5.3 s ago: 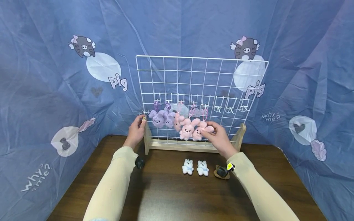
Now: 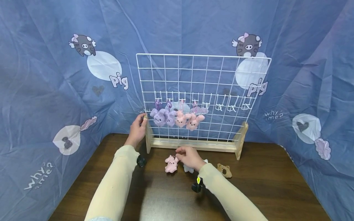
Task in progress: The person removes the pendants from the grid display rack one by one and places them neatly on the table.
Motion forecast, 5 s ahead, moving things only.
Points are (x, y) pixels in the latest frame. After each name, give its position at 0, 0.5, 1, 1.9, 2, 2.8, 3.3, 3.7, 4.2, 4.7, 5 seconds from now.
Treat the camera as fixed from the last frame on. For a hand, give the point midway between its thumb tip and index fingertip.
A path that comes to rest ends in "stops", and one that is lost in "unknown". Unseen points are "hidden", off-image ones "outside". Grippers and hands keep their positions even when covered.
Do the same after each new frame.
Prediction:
pink plush bunny pendant: (193, 122) (193, 122) (193, 122) (193, 122) (193, 122) (191, 122) (191, 123) (193, 124) (192, 128) stops
right hand: (174, 151) (178, 147) (183, 138) (193, 124) (194, 123) stops

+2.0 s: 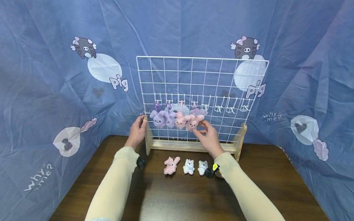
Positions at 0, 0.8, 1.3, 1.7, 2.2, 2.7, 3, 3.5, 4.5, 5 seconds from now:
pink plush bunny pendant: (192, 123) (191, 124) (190, 125) (192, 126) (192, 130) (190, 130) (190, 131) (190, 133) (200, 153) (206, 164)
right hand: (193, 124) (193, 120) (193, 121) (195, 121) (194, 122) (194, 122) (193, 122) (193, 124) (202, 143) (208, 152)

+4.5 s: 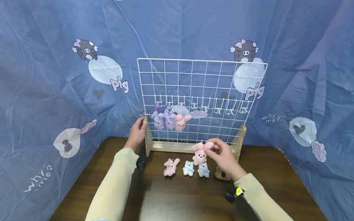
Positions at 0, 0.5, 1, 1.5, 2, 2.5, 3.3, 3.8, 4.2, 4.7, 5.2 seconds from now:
pink plush bunny pendant: (200, 155) (206, 165) (213, 171) (219, 181) (223, 194) stops
right hand: (202, 144) (207, 153) (215, 161) (220, 169) (222, 177) (222, 180) (223, 179) (224, 172) (219, 159) (205, 144) (196, 131)

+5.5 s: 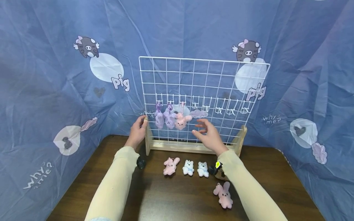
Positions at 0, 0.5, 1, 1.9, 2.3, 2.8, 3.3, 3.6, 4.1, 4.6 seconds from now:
pink plush bunny pendant: (181, 122) (181, 122) (180, 122) (182, 125) (182, 128) (182, 129) (182, 130) (182, 135) (184, 143) (190, 150)
right hand: (192, 125) (187, 118) (184, 117) (185, 120) (185, 120) (185, 120) (186, 122) (186, 126) (188, 133) (191, 140)

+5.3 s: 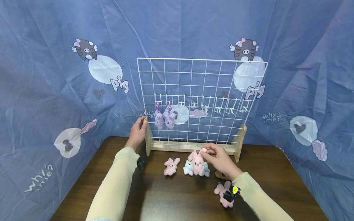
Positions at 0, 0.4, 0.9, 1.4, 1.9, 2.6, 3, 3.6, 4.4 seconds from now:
pink plush bunny pendant: (197, 164) (201, 170) (204, 177) (205, 186) (204, 189) stops
right hand: (198, 149) (200, 156) (203, 163) (204, 170) (203, 173) (202, 176) (206, 169) (208, 158) (195, 138)

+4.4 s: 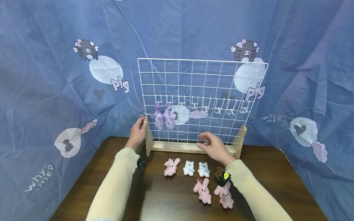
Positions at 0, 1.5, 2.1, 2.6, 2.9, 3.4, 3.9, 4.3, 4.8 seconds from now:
purple plush bunny pendant: (170, 120) (170, 120) (169, 120) (169, 120) (169, 122) (169, 125) (168, 126) (169, 127) (170, 132)
right hand: (195, 139) (172, 118) (168, 117) (168, 117) (169, 119) (170, 120) (170, 121) (172, 122) (172, 127)

